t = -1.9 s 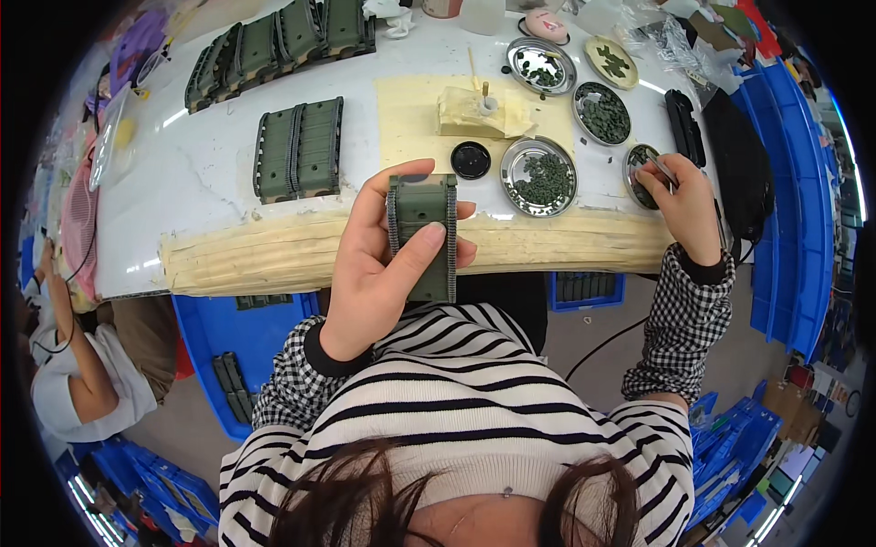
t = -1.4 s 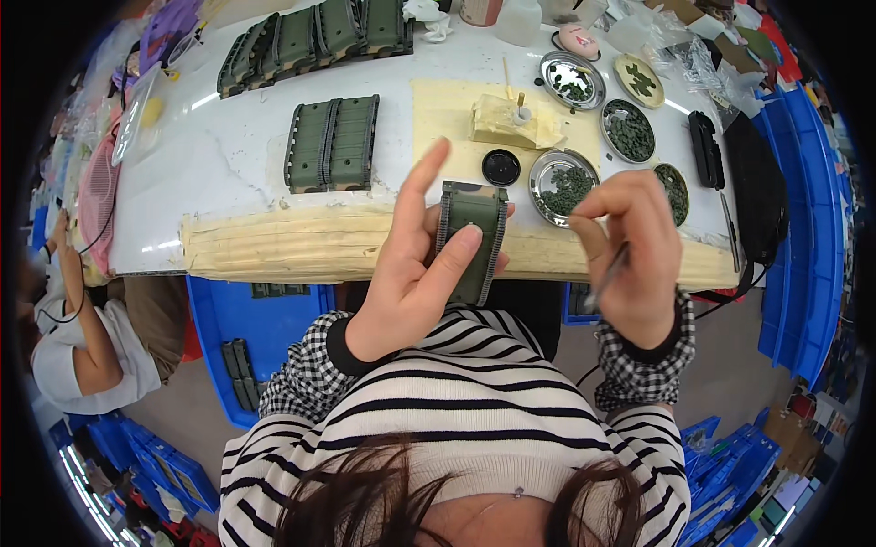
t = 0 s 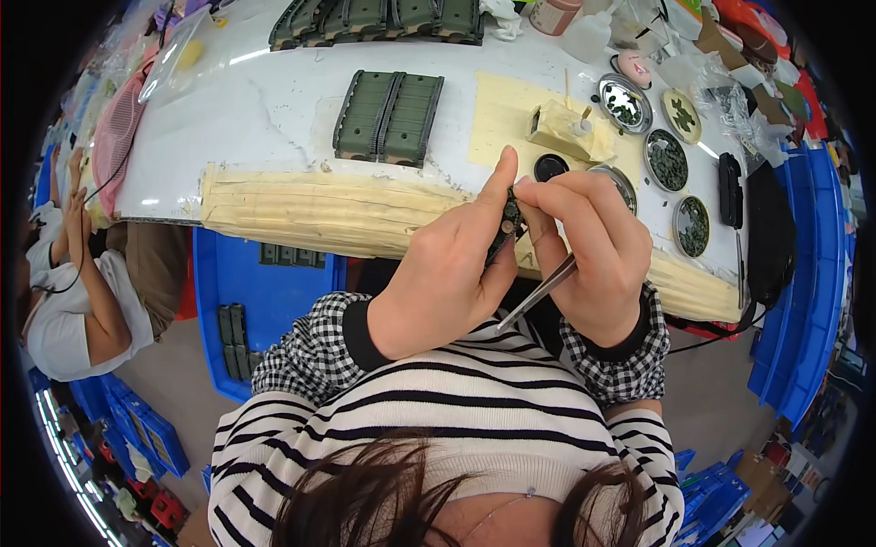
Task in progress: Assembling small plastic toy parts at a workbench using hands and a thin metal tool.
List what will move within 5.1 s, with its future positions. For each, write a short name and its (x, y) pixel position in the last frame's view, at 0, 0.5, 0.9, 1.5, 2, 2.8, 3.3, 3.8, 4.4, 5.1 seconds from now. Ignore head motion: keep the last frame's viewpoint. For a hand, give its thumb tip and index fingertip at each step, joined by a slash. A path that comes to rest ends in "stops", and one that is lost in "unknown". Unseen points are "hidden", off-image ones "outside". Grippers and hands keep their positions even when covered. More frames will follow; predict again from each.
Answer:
green toy tank hull: (505, 226) (495, 212) (485, 225) (486, 253) (485, 266) (475, 248) (479, 257) (478, 261) (479, 248) (480, 216)
metal tweezers: (539, 291) (550, 304) (605, 134) (666, 230) (654, 221) (608, 153) (602, 302) (599, 298) (638, 276) (622, 141)
needle glue applicator with wooden handle: (586, 114) (586, 114) (588, 113) (569, 182) (560, 184) (590, 120) (590, 112) (590, 112) (590, 112) (590, 105)
left hand: (500, 247)/(509, 149) (503, 231)/(505, 140) (463, 163)/(511, 168) (479, 176)/(503, 216) (483, 184)/(504, 228) (466, 172)/(485, 213) (487, 192)/(493, 227) (490, 198)/(496, 233) (483, 200)/(499, 219) (472, 220)/(490, 195)
right hand: (535, 216)/(537, 187) (520, 227)/(525, 181) (603, 139)/(597, 106) (590, 170)/(581, 155) (578, 177)/(561, 168) (607, 134)/(606, 115) (541, 302)/(572, 252) (539, 293)/(563, 252) (580, 269)/(608, 236) (595, 120)/(603, 108)

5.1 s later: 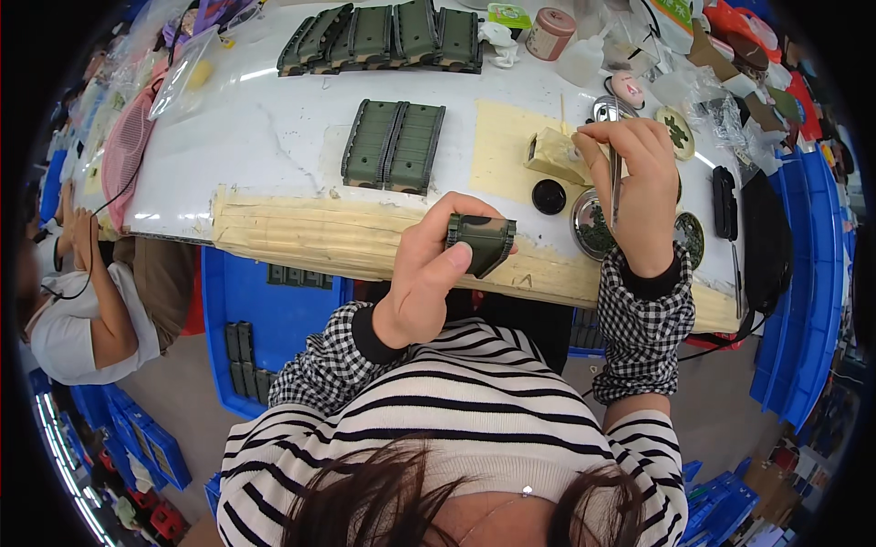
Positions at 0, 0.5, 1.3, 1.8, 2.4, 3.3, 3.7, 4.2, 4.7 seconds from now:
green toy tank hull: (480, 242) (487, 251) (486, 254) (241, 180) (240, 172) stops
green toy tank hull: (368, 144) (368, 144) (368, 144) (368, 144) (368, 144) (393, 184) (480, 235) (514, 270) (515, 256)
metal tweezers: (615, 164) (642, 237) (646, 227) (621, 179) (663, 217) (648, 225) (658, 250) (610, 262) (601, 295)
needle glue applicator with wooden handle: (583, 131) (585, 215) (595, 189) (585, 143) (589, 157) stops
left hand: (473, 246)/(490, 221) (507, 275)/(526, 203) (508, 273)/(522, 206) (217, 152)/(237, 152) (356, 114)/(341, 102) (368, 160)/(398, 152) (473, 207)/(498, 203) (511, 220)/(521, 262) (501, 213)/(520, 250)
right hand: (589, 145)/(596, 133) (594, 204)/(589, 194) (609, 172)/(595, 170) (597, 135)/(604, 128) (634, 161)/(644, 143) (621, 210)/(619, 205) (627, 223)/(619, 214) (564, 251)/(555, 240) (545, 281)/(553, 246)

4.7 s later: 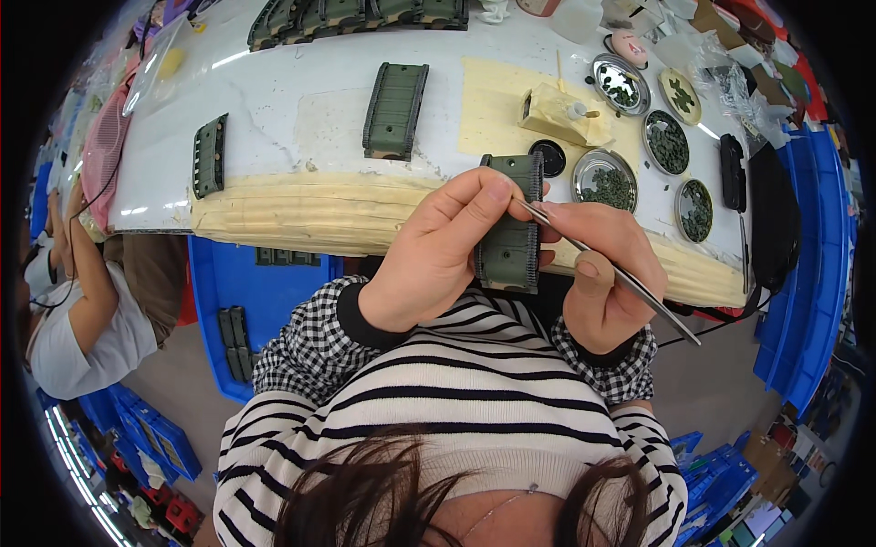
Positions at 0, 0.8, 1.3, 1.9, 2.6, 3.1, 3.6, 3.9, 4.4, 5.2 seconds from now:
green toy tank hull: (511, 226) (506, 224) (460, 197) (435, 192) (447, 192) (446, 192) (445, 194) (446, 198) (451, 201) (461, 196)
metal tweezers: (609, 269) (603, 259) (629, 205) (634, 210) (613, 259) (612, 260) (607, 266) (603, 281) (595, 297) (597, 295)
left hand: (493, 177)/(516, 218) (486, 178)/(521, 204) (472, 210)/(470, 137) (431, 176)/(441, 141) (440, 172)/(456, 147) (442, 175)/(457, 148) (446, 176)/(458, 149) (443, 178)/(449, 149) (438, 180)/(451, 149) (446, 176)/(461, 145)
right hand: (545, 253)/(554, 213) (550, 236)/(548, 208) (599, 178)/(586, 169) (597, 180)/(585, 171) (568, 245)/(548, 219) (561, 245)/(547, 220) (549, 246)/(542, 222) (542, 259)/(539, 231) (540, 273)/(541, 242) (542, 288)/(551, 241)

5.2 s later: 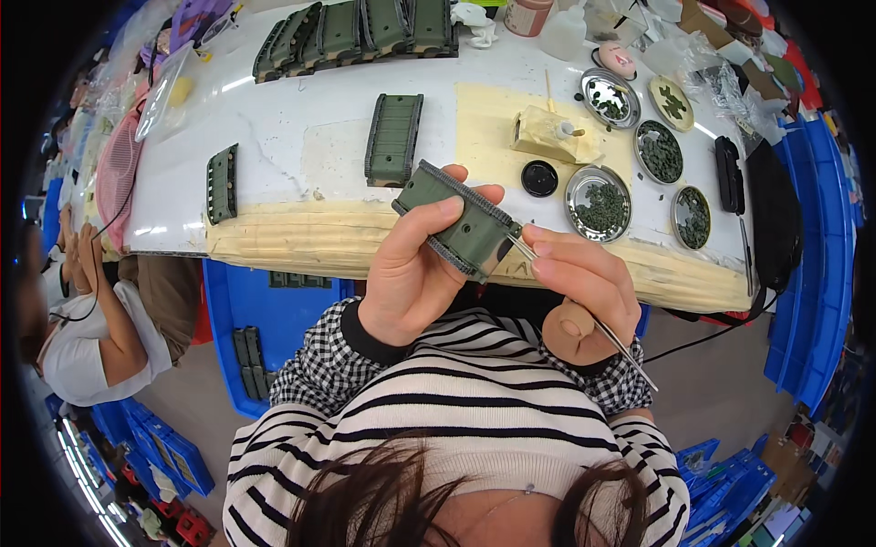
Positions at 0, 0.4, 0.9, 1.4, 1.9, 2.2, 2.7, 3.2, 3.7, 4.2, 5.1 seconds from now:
green toy tank hull: (457, 220) (459, 218) (456, 210) (418, 159) (444, 153) (459, 192) (483, 213) (524, 233) (516, 229) (516, 229) (454, 183)
metal tweezers: (586, 308) (581, 308) (604, 307) (610, 317) (630, 309) (661, 217) (646, 213) (619, 272) (626, 258) (623, 249) (612, 269)
left hand: (442, 203)/(455, 172) (445, 203)/(455, 170) (435, 186)/(457, 162) (330, 127)/(425, 128) (357, 113)/(457, 124) (459, 177)/(470, 149) (479, 191)/(491, 165) (517, 192)/(530, 218) (504, 189)/(525, 214) (508, 194)/(531, 216) (408, 158)/(425, 115)
right hand: (534, 304)/(538, 260) (536, 296)/(536, 256) (577, 330)/(568, 261) (574, 329)/(571, 273) (600, 281)/(587, 248) (634, 196)/(623, 189) (614, 194)/(613, 188) (555, 271)/(563, 227) (601, 245)/(577, 218) (602, 234)/(572, 219) unknown

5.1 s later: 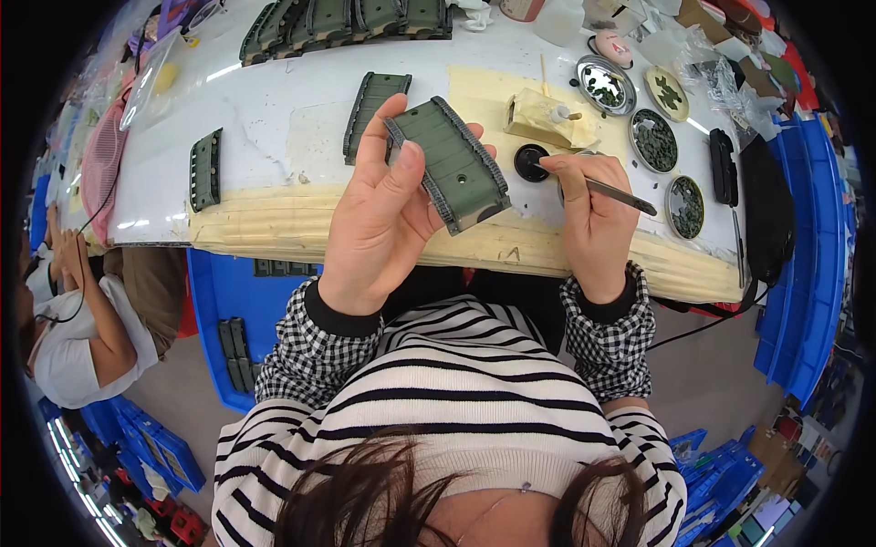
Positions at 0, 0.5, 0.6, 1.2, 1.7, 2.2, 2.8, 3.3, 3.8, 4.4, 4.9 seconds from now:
green toy tank hull: (448, 164) (456, 164) (461, 166) (458, 166) (462, 166) (467, 164) (472, 162) (454, 112) (458, 121) (476, 131) (493, 148)
metal tweezers: (613, 254) (606, 265) (599, 260) (593, 259) (580, 303) (573, 312) (622, 312) (642, 288) (625, 279) (594, 229) (581, 215)
left hand: (400, 137)/(418, 94) (407, 137)/(424, 111) (415, 140)/(431, 113) (416, 141)/(430, 115) (412, 141)/(432, 101) unknown

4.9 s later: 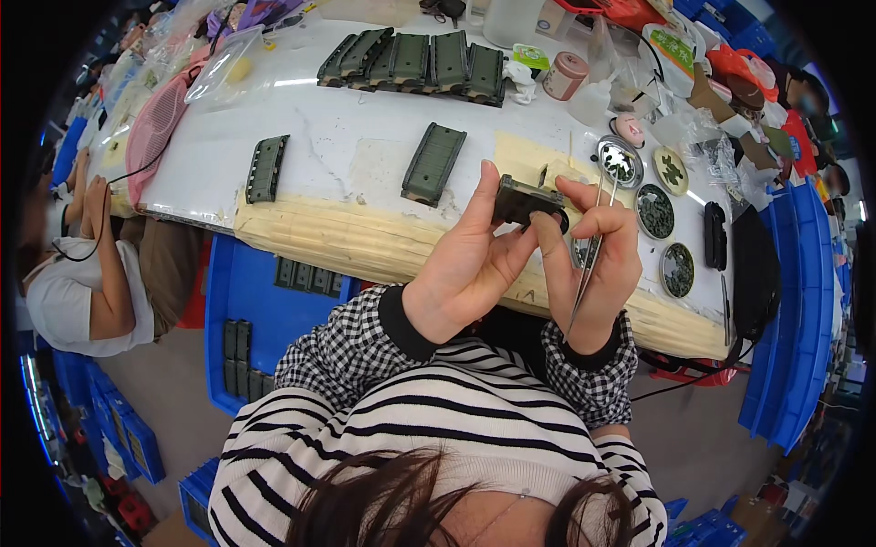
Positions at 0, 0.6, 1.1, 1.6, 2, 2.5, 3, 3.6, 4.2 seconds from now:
metal tweezers: (590, 260) (616, 267) (616, 320) (603, 328) (602, 323) (617, 330) (581, 341) (579, 340) (571, 339)
left hand: (483, 167)/(531, 185) (475, 159)/(523, 178) (455, 153)/(506, 155) (457, 161)/(504, 151) (455, 160)/(499, 152) (468, 168)/(498, 156) (479, 181)/(493, 150) (474, 180)/(489, 148) (470, 176)/(488, 148)
right hand: (543, 220)/(579, 227) (551, 259)/(602, 228) (561, 296)/(588, 260) (549, 298)/(569, 264) (544, 297)/(563, 259) (564, 319)/(583, 269) (530, 320)/(547, 274) (535, 308)/(544, 268) (526, 311)/(536, 269)

